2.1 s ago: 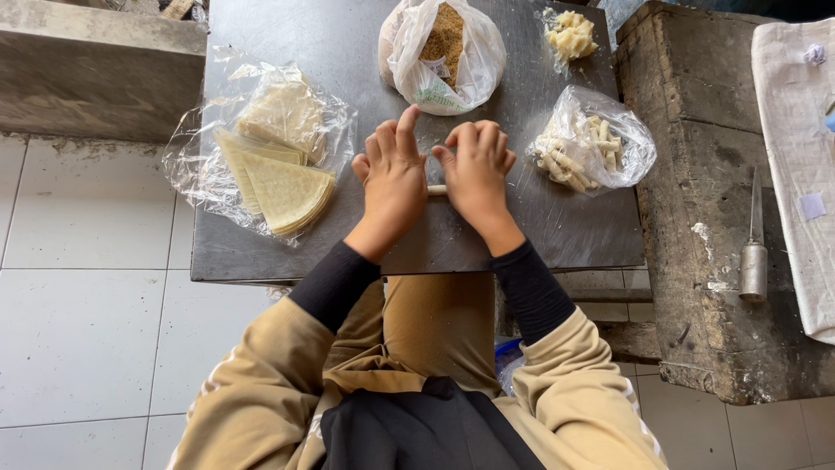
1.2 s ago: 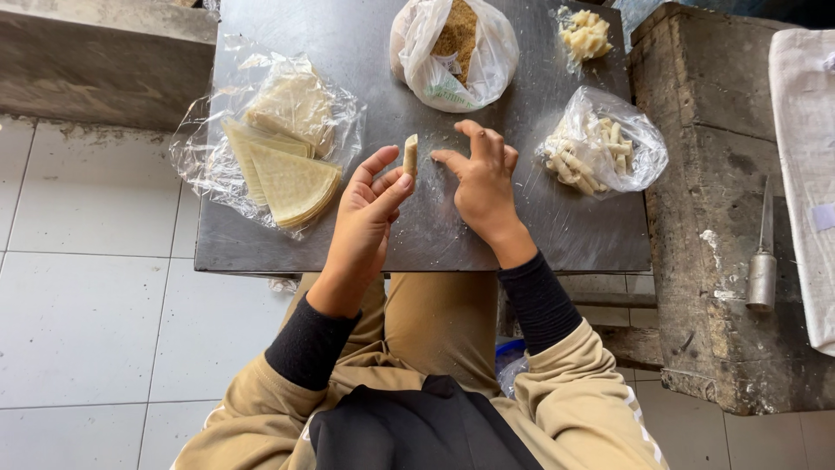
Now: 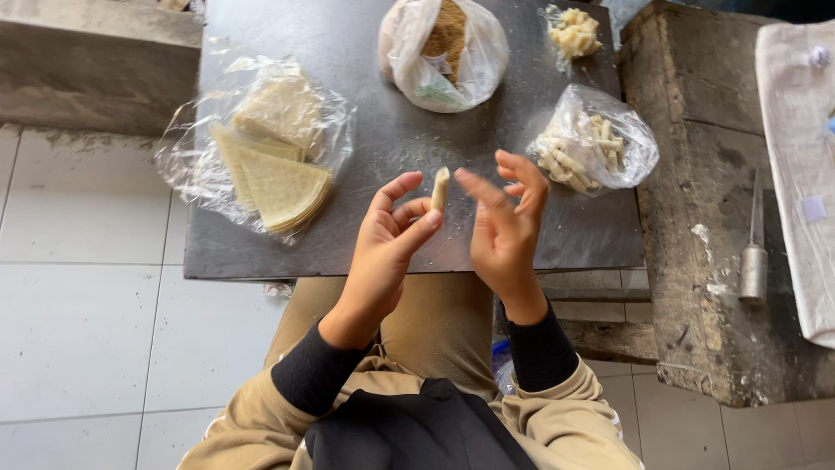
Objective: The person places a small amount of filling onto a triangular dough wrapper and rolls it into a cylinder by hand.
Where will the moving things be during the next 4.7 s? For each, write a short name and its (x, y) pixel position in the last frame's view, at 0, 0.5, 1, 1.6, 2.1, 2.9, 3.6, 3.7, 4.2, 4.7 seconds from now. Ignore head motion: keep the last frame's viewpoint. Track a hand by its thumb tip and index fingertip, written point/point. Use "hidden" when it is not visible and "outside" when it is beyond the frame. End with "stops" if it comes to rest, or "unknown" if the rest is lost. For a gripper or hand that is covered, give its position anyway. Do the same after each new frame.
small rolled dough wrapper: (440, 191) (598, 136) hidden hidden hidden hidden hidden hidden hidden hidden
triangular dough wrapper: (284, 188) (284, 188) (284, 188) (284, 188) (284, 188) (263, 177) (388, 183) (414, 197) (419, 215) (417, 213)
left hand: (435, 217)/(420, 176) (449, 229)/(430, 176) (275, 210)/(242, 191) (282, 198)/(248, 184) (305, 205)/(272, 173) (311, 183)/(288, 155) (414, 206)/(420, 179) (436, 230)/(451, 198) (386, 218)/(372, 188) (383, 217)/(369, 186)
right hand: (484, 199)/(460, 176) (629, 125)/(639, 114) (645, 64)/(618, 45) (603, 47)/(568, 44) (546, 139)/(543, 125) (494, 255)/(492, 243) (492, 247)/(489, 235) (492, 245)/(488, 233) (449, 180)/(424, 171) (441, 177)/(417, 163)

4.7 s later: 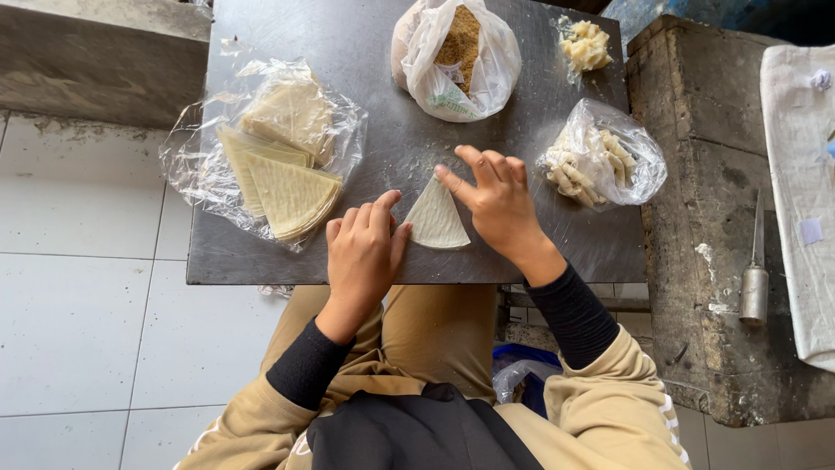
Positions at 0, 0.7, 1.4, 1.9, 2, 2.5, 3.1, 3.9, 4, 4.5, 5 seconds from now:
small white paper scoop: (450, 73) (460, 67) (468, 33) (484, 47) (488, 56) (439, 213) (448, 143) (459, 54) stops
left hand: (407, 224)/(395, 192) (404, 225)/(393, 193) (403, 224)/(393, 192) (406, 226)/(395, 192) (407, 227)/(395, 194) (406, 230)/(398, 198) (401, 234)/(400, 199) (421, 228)/(424, 196) (424, 226)/(429, 194) (432, 222)/(437, 198) (420, 237)/(442, 208)
right hand: (465, 184)/(441, 169) (460, 75)/(457, 28) (472, 16)/outside (486, 38)/outside (490, 50)/outside (446, 209)/(441, 168) (461, 237)/(452, 214) (489, 144)/(481, 118) (489, 203)/(481, 173) (453, 226)/(462, 205) (450, 231)/(452, 196)

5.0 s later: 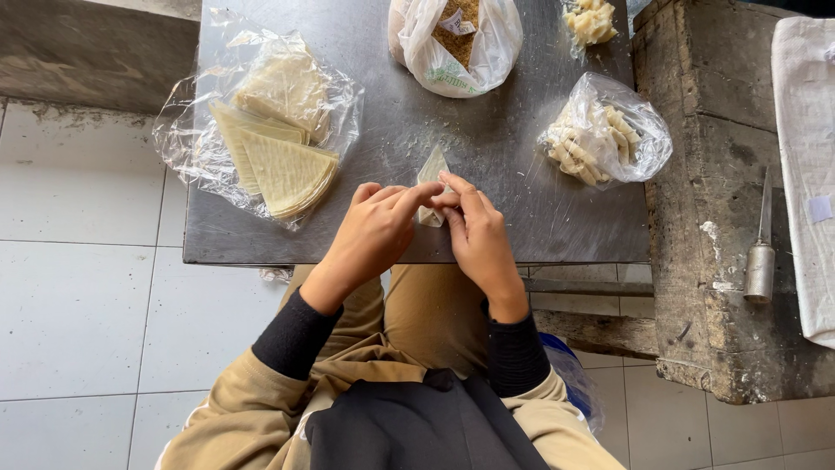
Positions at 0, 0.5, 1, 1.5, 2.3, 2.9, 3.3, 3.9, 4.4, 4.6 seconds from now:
triangular dough wrapper: (433, 187) (436, 185) (431, 180) (429, 183) (431, 181) (434, 188) (435, 198) (437, 186) (444, 171) (445, 173)
left hand: (411, 212)/(433, 181) (429, 205)/(429, 173) (424, 196)/(431, 163) (425, 195)/(414, 159) (420, 175)/(426, 147) (423, 178)/(428, 152) (430, 184)/(415, 148) (404, 159)/(382, 99) (440, 159)/(418, 107) (446, 158)/(419, 106)
right hand: (442, 206)/(443, 170) (435, 207)/(447, 164) (435, 196)/(443, 154) (437, 194)/(456, 151) (439, 180)/(451, 139) (443, 179)/(455, 141) (444, 179)/(470, 134) (432, 177)/(439, 128) (477, 161)/(468, 142) (484, 164)/(462, 144)

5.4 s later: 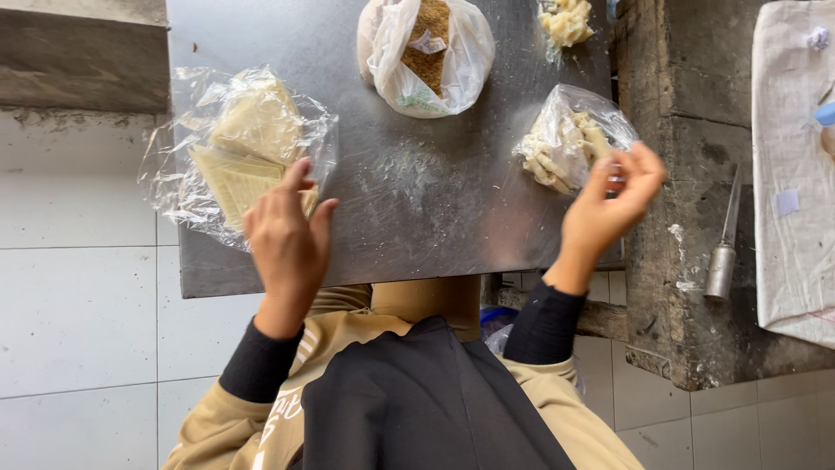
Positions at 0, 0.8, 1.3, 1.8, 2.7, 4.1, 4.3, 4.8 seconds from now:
triangular dough wrapper: (248, 191) (258, 183) (260, 176) (323, 181) (406, 212) stops
left hand: (332, 200)/(299, 160) (309, 199)/(282, 166) (304, 196)/(269, 163) (349, 185)/(317, 153) (396, 221)/(386, 186) stops
right hand: (610, 152)/(630, 144) (615, 184)/(646, 164) (614, 185)/(642, 168) (606, 185)/(637, 171) (444, 190)/(413, 174) (445, 177)/(418, 167) (462, 178)/(428, 166) (449, 178)/(422, 175)

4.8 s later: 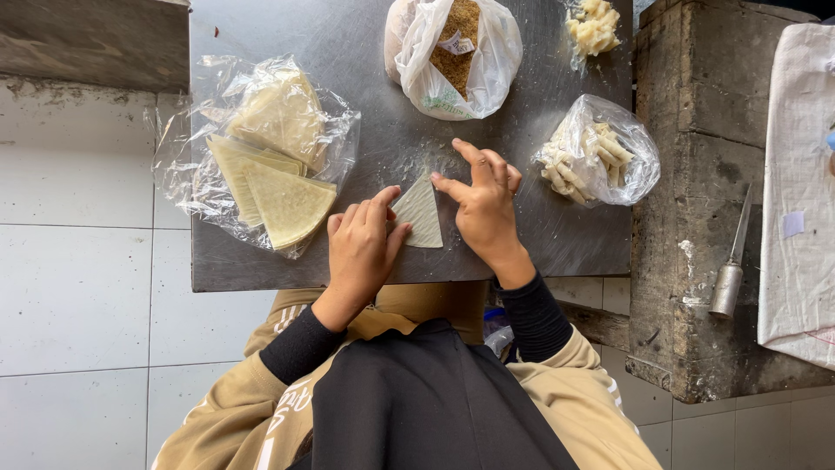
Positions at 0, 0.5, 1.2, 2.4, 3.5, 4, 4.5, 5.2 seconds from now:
small white paper scoop: (455, 44) (456, 38) hidden (417, 224) (446, 54) stops
left hand: (407, 224)/(396, 188) (396, 221)/(384, 186) (393, 221)/(386, 187) (389, 227)/(383, 193) (407, 220)/(404, 183) stops
right hand: (461, 183)/(434, 179) (463, 36)/(460, 24) (461, 38)/(453, 43) (430, 234)/(425, 220) (486, 131)/(480, 110) (439, 244)/(444, 240) (440, 237)/(450, 215) (420, 223)/(430, 201)

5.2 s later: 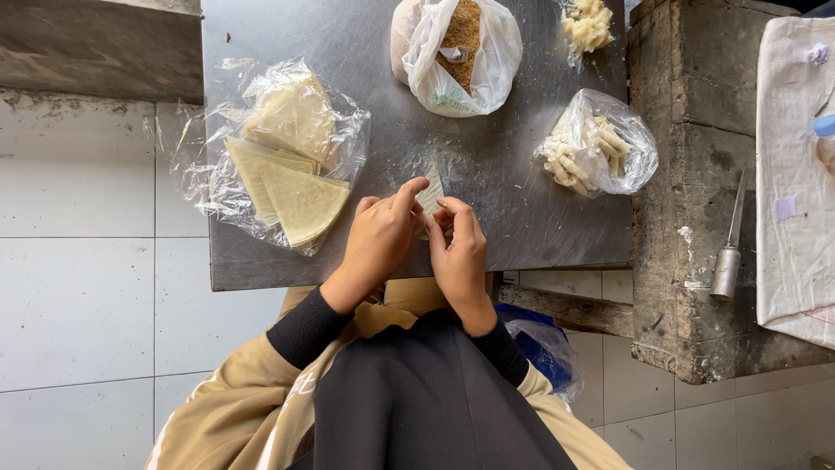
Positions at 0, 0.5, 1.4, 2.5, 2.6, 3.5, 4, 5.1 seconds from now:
triangular dough wrapper: (429, 202) (433, 199) (429, 195) (430, 193) (431, 192) (429, 182) hidden hidden
left hand: (421, 215)/(423, 183) (420, 217)/(429, 189) (422, 206)/(420, 178) (417, 198)/(425, 173) (415, 201)/(423, 177) (379, 158)/(354, 113) (327, 212)/(316, 187) (305, 221)/(246, 186)
right hand: (432, 220)/(442, 198) (425, 237)/(448, 194) (433, 210)/(448, 184) (434, 207)/(441, 177) (434, 204)/(442, 177) (430, 183)/(438, 145) (630, 138)/(627, 124) (626, 74)/(601, 47)

